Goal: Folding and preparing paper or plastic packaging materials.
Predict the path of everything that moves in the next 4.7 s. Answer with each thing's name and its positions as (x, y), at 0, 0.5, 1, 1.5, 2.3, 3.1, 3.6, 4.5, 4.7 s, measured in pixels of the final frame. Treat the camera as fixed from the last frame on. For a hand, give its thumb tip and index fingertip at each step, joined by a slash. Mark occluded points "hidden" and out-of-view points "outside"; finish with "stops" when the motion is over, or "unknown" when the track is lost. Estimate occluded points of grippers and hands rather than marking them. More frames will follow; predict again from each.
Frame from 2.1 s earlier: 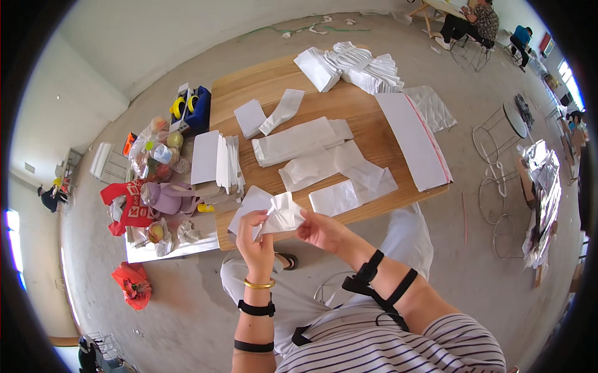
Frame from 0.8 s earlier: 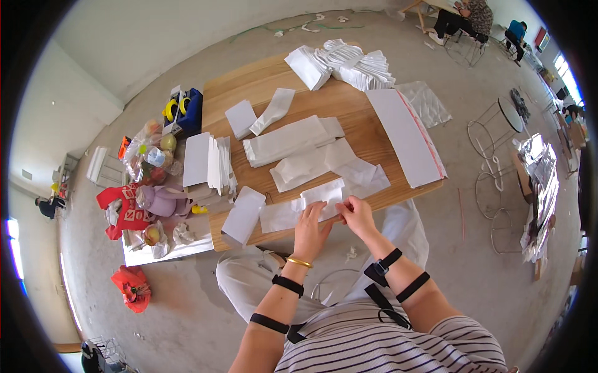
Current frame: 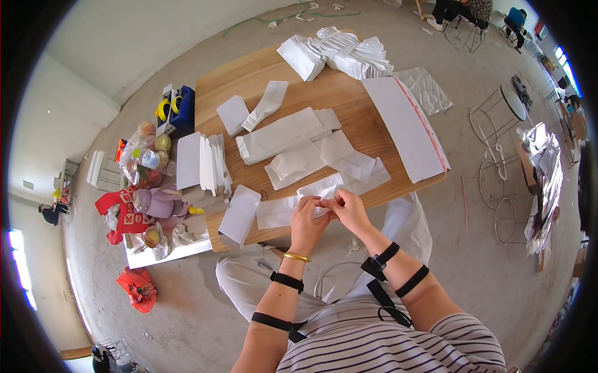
translucent white packaging strip: (295, 210) (295, 209) (299, 208) (301, 207) (302, 200) (315, 197) (319, 197) (320, 195) (308, 199)
left hand: (327, 212)/(322, 204) (322, 209)/(319, 205) (303, 202)/(303, 202) (267, 230)/(268, 231) (268, 218)/(261, 221) (350, 220)/(342, 193) (357, 217)/(347, 186) (357, 206)/(340, 176) (333, 223)/(323, 199)
right hand: (324, 200)/(335, 206) (326, 207)/(330, 205) (330, 202)/(334, 204) (337, 201)/(340, 202) (342, 192)/(349, 193) (365, 168)/(371, 158) (361, 138)/(366, 129) (379, 172)/(386, 165) (341, 186)/(344, 177)

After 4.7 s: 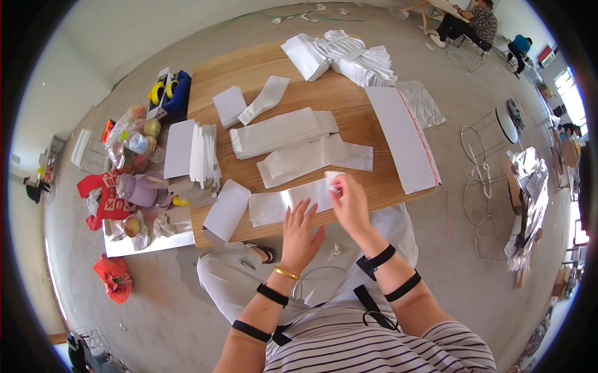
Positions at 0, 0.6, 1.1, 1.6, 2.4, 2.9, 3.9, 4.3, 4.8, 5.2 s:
translucent white packaging strip: (299, 200) (266, 212) (282, 209) (298, 209) (360, 195) (345, 194) (338, 198) (350, 200) (400, 187) (410, 176)
left hand: (323, 227)/(315, 202) (259, 216)/(251, 212) (252, 215)/(248, 216) (255, 215)/(249, 217) (276, 200)/(271, 192) (311, 225)/(294, 197) (298, 230)/(283, 198) (295, 223)/(265, 197) (341, 212)/(318, 185) (339, 214)/(322, 183)
right hand: (334, 190)/(338, 182) (304, 201)/(307, 200) (300, 207)/(299, 198) (299, 207)/(297, 197) (336, 192)/(336, 192) (347, 192)/(344, 197) (300, 217)/(301, 188) (293, 219)/(293, 189) (350, 201)/(358, 179) (348, 204)/(353, 185)

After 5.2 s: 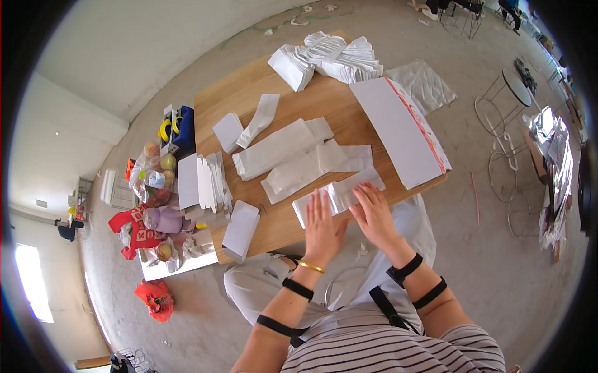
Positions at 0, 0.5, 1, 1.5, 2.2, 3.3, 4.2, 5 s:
translucent white packaging strip: (339, 195) (310, 204) (286, 214) (286, 214) (286, 214) (286, 214) hidden hidden
translucent white packaging strip: (317, 160) (317, 160) (317, 160) (312, 165) (285, 221) (291, 218) (305, 212) (289, 219)
left hand: (346, 219)/(323, 191) (330, 225)/(314, 200) (303, 197)/(289, 181) (275, 187)/(268, 176) (228, 245)/(226, 238) (320, 237)/(300, 213) (357, 219)/(340, 191) (266, 254)/(265, 247)
right hand: (352, 208)/(356, 188) (328, 219)/(327, 192) (332, 186)/(332, 169) unknown

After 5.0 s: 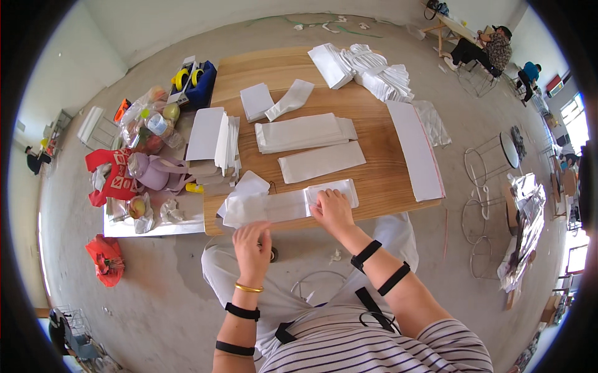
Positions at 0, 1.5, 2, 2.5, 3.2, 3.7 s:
translucent white packaging strip: (292, 204) (278, 202) (336, 193) (340, 192) stops
left hand: (267, 233)/(269, 226) (248, 207)/(242, 211) (334, 230)/(330, 215) (326, 227)/(315, 202) (333, 226)/(325, 197) (332, 227)/(324, 199)
right hand: (313, 207)/(320, 203) (318, 211)/(318, 201) (337, 194)/(338, 189) (347, 188)/(347, 185) (357, 188)/(357, 185) (358, 187)/(359, 184)

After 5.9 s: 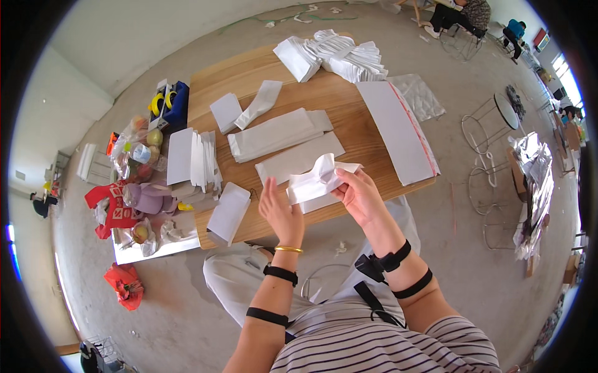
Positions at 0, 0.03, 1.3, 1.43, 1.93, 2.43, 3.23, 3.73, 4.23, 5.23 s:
translucent white packaging strip: (319, 180) (316, 181) (322, 191) (322, 191) (324, 189) (322, 188) (316, 191) (329, 188) (334, 186) (329, 188)
left hand: (295, 198)/(274, 179) (290, 199)/(271, 181) (310, 223)/(287, 196) (308, 220)/(284, 194) (318, 223)/(299, 194) (311, 228)/(303, 198) (295, 217)/(264, 195) (348, 205)/(319, 183) (318, 208)/(297, 183) (261, 224)/(250, 209)
right hand: (339, 169)/(333, 166) (337, 171)/(331, 167) (347, 186)/(347, 188) (346, 185)/(346, 187) (369, 185)/(373, 188) (300, 211)/(301, 183) (289, 224)/(286, 195) (353, 201)/(358, 178) (341, 206)/(342, 185) (357, 216)/(356, 202)

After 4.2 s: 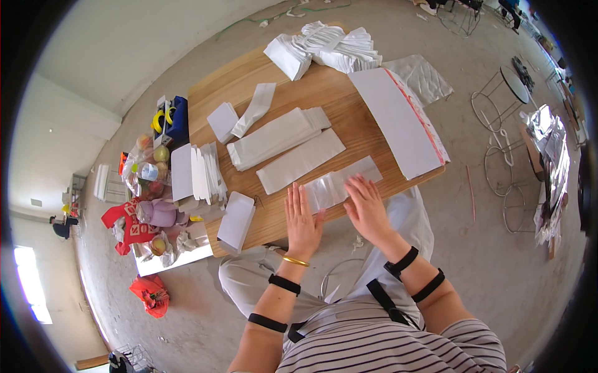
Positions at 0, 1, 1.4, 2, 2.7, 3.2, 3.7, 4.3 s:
metal wire-legged stool: (341, 275) (341, 275) (344, 273) (349, 270) (354, 278) (346, 276) (314, 272) hidden
left hand: (324, 208)/(301, 185) (268, 229)/(257, 215) (265, 319)/(264, 321) (313, 328)/(314, 328) (327, 334)/(330, 335) (317, 327)/(323, 327) (252, 317)/(257, 316) (128, 200)/(128, 195)
right hand: (348, 204)/(347, 183) (365, 214)/(362, 200) (425, 252)/(428, 254) (427, 285)/(429, 283) (365, 303)/(365, 299) (386, 289)/(385, 282) (314, 258)/(321, 250) (186, 294)/(180, 268)

